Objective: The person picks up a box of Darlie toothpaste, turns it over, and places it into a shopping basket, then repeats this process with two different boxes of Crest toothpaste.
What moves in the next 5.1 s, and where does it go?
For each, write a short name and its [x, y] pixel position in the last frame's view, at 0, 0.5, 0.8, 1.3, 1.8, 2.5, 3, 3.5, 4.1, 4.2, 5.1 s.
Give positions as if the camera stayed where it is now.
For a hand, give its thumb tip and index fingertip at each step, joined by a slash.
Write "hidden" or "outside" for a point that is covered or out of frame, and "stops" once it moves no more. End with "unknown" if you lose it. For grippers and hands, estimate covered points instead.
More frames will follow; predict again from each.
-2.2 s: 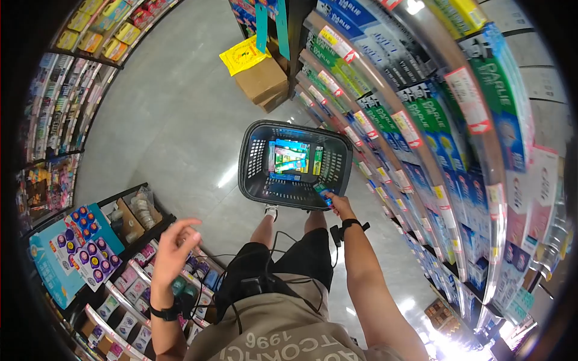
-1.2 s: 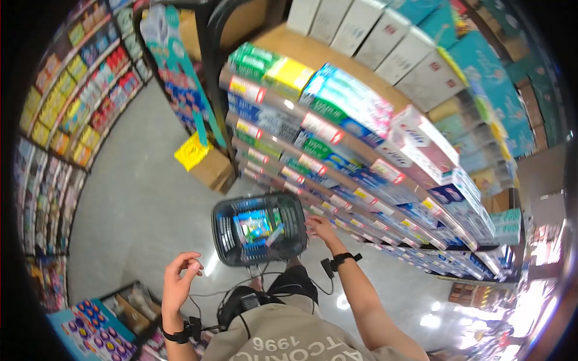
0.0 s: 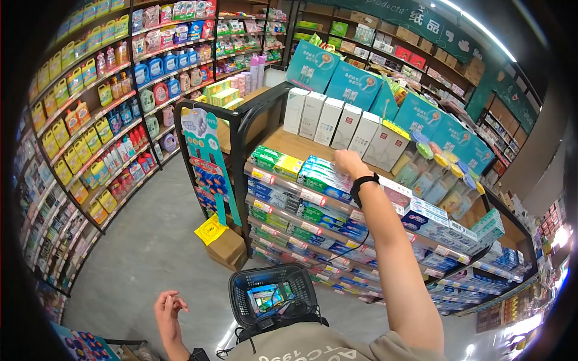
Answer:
green and blue Darlie whitening toothpaste box: [327, 164] [328, 162] [312, 133] [274, 287] [299, 298] hidden hidden hidden [301, 304] [301, 306] [292, 317]
left hand: [168, 296]/[176, 293] [173, 290]/[183, 290] [179, 287]/[189, 286] [250, 301]/[234, 275] [269, 309]/[260, 283] unknown
right hand: [338, 166]/[336, 162] [337, 167]/[331, 158] [322, 145]/[320, 129] [281, 283]/[272, 277] [345, 303]/[330, 280] unknown

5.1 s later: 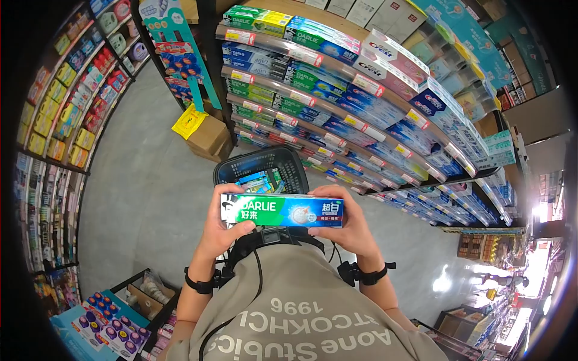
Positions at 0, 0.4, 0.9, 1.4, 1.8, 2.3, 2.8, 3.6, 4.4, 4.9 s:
green and blue Darlie whitening toothpaste box: [283, 211] [282, 214] [285, 215] [275, 211] [272, 205] [268, 206] [267, 205] [274, 205] [284, 213] [297, 210]
left hand: [254, 225]/[240, 191] [254, 229]/[238, 194] [255, 231]/[242, 194] [249, 229]/[233, 194] [245, 225]/[231, 192] [237, 220]/[228, 195] [237, 220]/[229, 198] [244, 217]/[236, 200] [252, 225]/[248, 198] [227, 194]/[231, 190]
right hand: [309, 233]/[317, 194] [309, 237]/[317, 195] [310, 237]/[319, 198] [303, 232]/[312, 194] [298, 225]/[308, 190] [298, 210]/[303, 194] [298, 210]/[302, 196] [301, 209]/[311, 197] [313, 220]/[310, 203] [326, 213]/[319, 198]

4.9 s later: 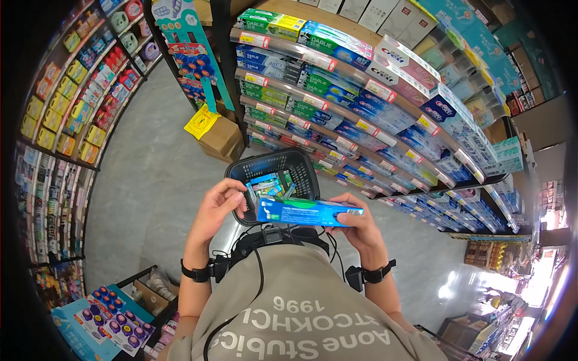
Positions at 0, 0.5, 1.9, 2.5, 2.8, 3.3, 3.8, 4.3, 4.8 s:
green and blue Darlie whitening toothpaste box: [310, 212] [321, 211] [296, 216] [286, 205] [295, 198] [299, 198] [297, 198] [291, 192] [297, 192]
left hand: [241, 195]/[245, 191] [240, 197]/[245, 196] [246, 221]/[252, 199] [239, 204]/[246, 194] [252, 199]/[255, 183] [259, 186]/[260, 196] [255, 187]/[256, 194] [247, 185]/[251, 172] [258, 200]/[254, 170]
right hand: [337, 216]/[331, 202] [349, 216]/[341, 202] [315, 216]/[312, 201] [313, 209]/[306, 184] [320, 207]/[318, 182] [332, 184]/[328, 188] [325, 185]/[322, 187] [321, 198]/[318, 174] [322, 199]/[330, 163]

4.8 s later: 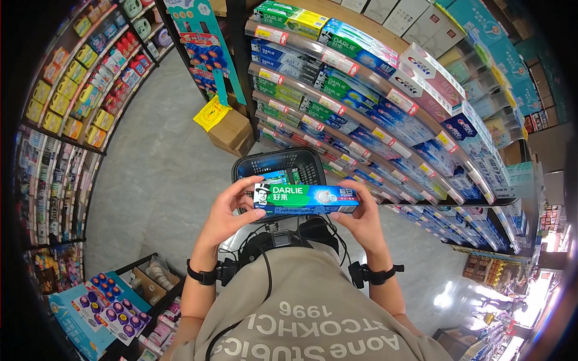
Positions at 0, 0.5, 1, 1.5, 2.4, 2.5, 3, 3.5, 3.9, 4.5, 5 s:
green and blue Darlie whitening toothpaste box: [305, 198] [309, 199] [301, 214] [312, 207] [291, 180] stops
pink and white Crest toothpaste box: [433, 73] [433, 73] [433, 73] [433, 73] [433, 73] [433, 73] [433, 73] [432, 72] [449, 78] [394, 235] [406, 260]
left hand: [264, 213]/[262, 181] [269, 221]/[267, 188] [265, 202]/[269, 197] [255, 220]/[252, 213] [261, 218]/[258, 212] [261, 215]/[259, 208] [273, 183]/[278, 174] [280, 205]/[285, 195] [291, 218]/[296, 205] [368, 266]/[368, 215] [393, 284]/[392, 256]
right hand: [332, 216]/[345, 179] [333, 214]/[352, 175] [333, 214]/[332, 191] [319, 202]/[322, 207] [314, 192]/[314, 193] [319, 192]/[319, 193] [406, 135]/[405, 129] [452, 98]/[459, 82] [461, 110]/[472, 103] [424, 243]/[421, 231] [444, 271]/[435, 242]

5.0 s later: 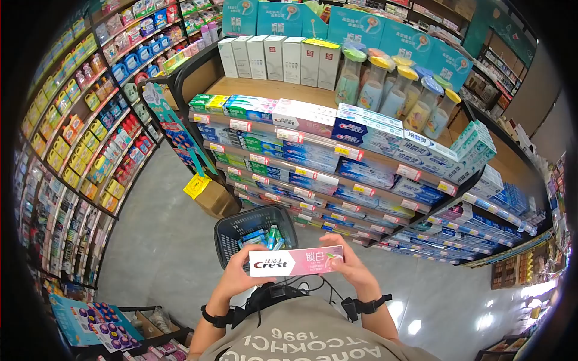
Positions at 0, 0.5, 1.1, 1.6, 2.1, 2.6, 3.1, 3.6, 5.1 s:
pink and white Crest toothpaste box: [296, 262] [296, 270] [296, 273] [293, 277] [293, 278] [303, 276] [293, 269] [292, 266] [299, 268]
left hand: [275, 281]/[266, 252] [276, 292]/[264, 263] [275, 295]/[263, 271] [273, 300]/[260, 277] [275, 300]/[262, 280] [283, 296]/[273, 276] [273, 289]/[262, 269] unknown
right hand: [330, 265]/[322, 239] [325, 293]/[320, 254] [324, 291]/[320, 261] [320, 292]/[317, 266] [321, 290]/[319, 266] [330, 289]/[328, 267] [321, 281]/[321, 259] [317, 279]/[318, 256] [324, 288]/[324, 255]

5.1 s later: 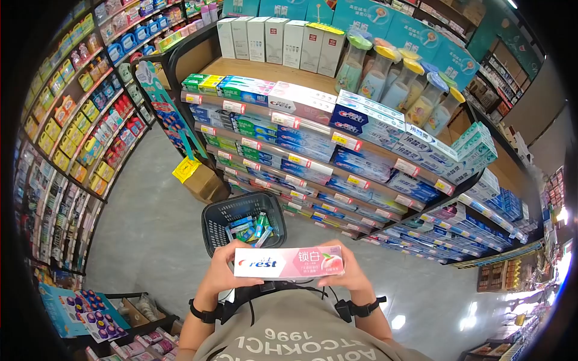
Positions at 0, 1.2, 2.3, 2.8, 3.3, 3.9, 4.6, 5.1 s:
pink and white Crest toothpaste box: [289, 262] [287, 262] [274, 258] [275, 257] [280, 259] [288, 262] [282, 249] [281, 245]
left hand: [261, 282]/[253, 253] [261, 282]/[254, 245] [231, 268]/[237, 236] [225, 257]/[234, 234] [230, 254]/[238, 237] [240, 260]/[245, 242] [237, 245]/[235, 231] [245, 245]/[240, 226]
right hand: [315, 285]/[317, 250] [318, 284]/[318, 244] [326, 262]/[309, 241] [325, 259]/[315, 245] [330, 261]/[317, 247] [337, 265]/[322, 249] [325, 258]/[319, 240] [326, 253]/[318, 235]

